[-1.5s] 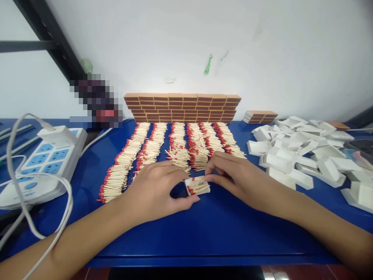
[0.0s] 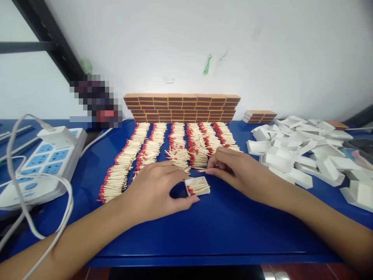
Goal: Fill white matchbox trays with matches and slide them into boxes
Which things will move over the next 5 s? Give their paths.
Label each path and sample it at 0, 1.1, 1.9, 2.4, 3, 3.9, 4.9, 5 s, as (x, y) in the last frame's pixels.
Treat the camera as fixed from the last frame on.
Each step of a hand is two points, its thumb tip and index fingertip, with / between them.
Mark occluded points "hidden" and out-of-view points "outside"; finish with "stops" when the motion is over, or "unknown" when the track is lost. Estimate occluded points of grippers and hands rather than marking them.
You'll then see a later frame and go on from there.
red-tipped match: hidden (200, 171) (200, 169) (196, 182) hidden hidden hidden hidden
right hand: (208, 170)/(213, 174) (205, 169)/(208, 173) (205, 167)/(209, 171) (201, 181)/(205, 184) (205, 181)/(211, 182) (204, 183)/(203, 186) (207, 168)/(206, 170) (206, 169)/(205, 169)

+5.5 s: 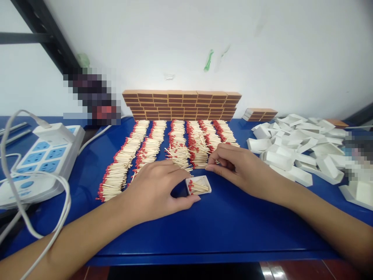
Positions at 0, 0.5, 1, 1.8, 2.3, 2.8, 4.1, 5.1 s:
right hand: (207, 166)/(213, 169) (206, 169)/(208, 172) (206, 167)/(211, 170) (206, 168)/(205, 168) (206, 173)/(208, 174) (208, 168)/(208, 170) (206, 167)/(207, 167) (206, 166)/(203, 164)

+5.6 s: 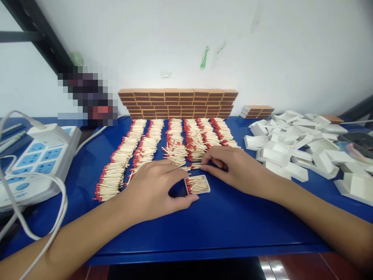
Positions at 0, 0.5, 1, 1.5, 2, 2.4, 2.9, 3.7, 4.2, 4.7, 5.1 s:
red-tipped match: (196, 167) (198, 175) hidden hidden hidden hidden hidden hidden hidden hidden hidden
red-tipped match: hidden hidden hidden hidden hidden hidden hidden (198, 169) (196, 167) (197, 176) hidden
right hand: (204, 165)/(205, 167) (206, 168)/(208, 169) (206, 169)/(207, 171) (202, 169)/(205, 172) (201, 169)/(203, 170) (200, 168)/(204, 171) (203, 168)/(203, 170) (204, 168)/(208, 170) (203, 166)/(204, 168) (204, 172)/(209, 175) (202, 165)/(202, 165)

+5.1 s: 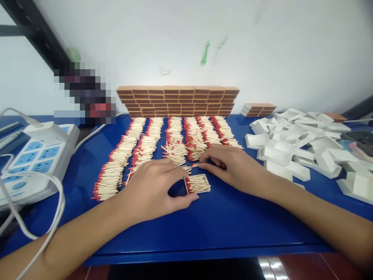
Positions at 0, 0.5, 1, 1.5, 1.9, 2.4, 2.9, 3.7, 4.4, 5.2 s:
red-tipped match: (196, 165) (195, 167) (196, 176) hidden hidden hidden hidden hidden hidden hidden
red-tipped match: hidden hidden hidden (198, 166) (198, 167) (195, 175) hidden hidden hidden hidden
right hand: (202, 164)/(202, 164) (202, 165)/(203, 168) (203, 170)/(208, 173) (204, 164)/(205, 167) (204, 163)/(207, 166) (203, 174)/(205, 176) (203, 177)/(205, 180) (202, 175)/(205, 178) (201, 180)/(200, 181) (202, 181)/(205, 185)

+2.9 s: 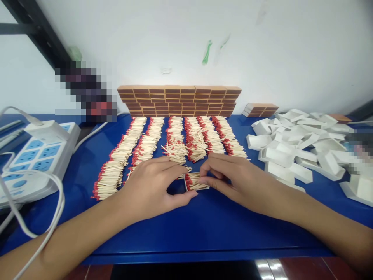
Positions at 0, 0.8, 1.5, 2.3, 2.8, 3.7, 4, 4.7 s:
left hand: (192, 191)/(188, 176) (192, 189)/(188, 176) (192, 189)/(187, 178) (193, 191)/(187, 177) (194, 194)/(191, 173) (195, 189)/(192, 183) (196, 194)/(191, 181) (198, 195)/(190, 182)
right hand: (203, 178)/(205, 181) (202, 176)/(205, 178) (201, 180)/(200, 182) (202, 182)/(204, 186) (199, 184)/(206, 188) (203, 187)/(207, 189) (205, 189)/(203, 194) (203, 192)/(202, 196)

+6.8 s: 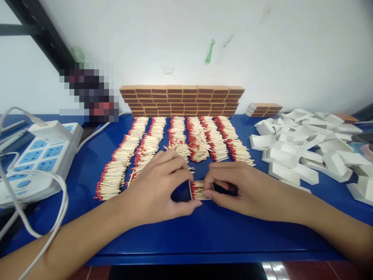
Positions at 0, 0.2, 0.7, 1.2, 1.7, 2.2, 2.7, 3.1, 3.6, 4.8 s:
white matchbox tray with matches: (201, 191) (202, 190) (202, 190) (201, 190) (202, 190) (202, 190) (202, 188) (200, 185) (202, 187) (200, 183)
red-tipped match: hidden hidden hidden hidden hidden (203, 162) (203, 167) (198, 183) hidden hidden
red-tipped match: hidden hidden hidden hidden hidden hidden hidden hidden (202, 161) (198, 180)
right hand: (206, 191)/(210, 196) (210, 190)/(206, 196) (218, 187)/(206, 199) (217, 191)/(211, 197) (213, 184)/(202, 187) (211, 161)/(211, 164) (210, 164)/(214, 167) (205, 181)/(209, 185) (210, 163)/(203, 161) (206, 178)/(209, 181)

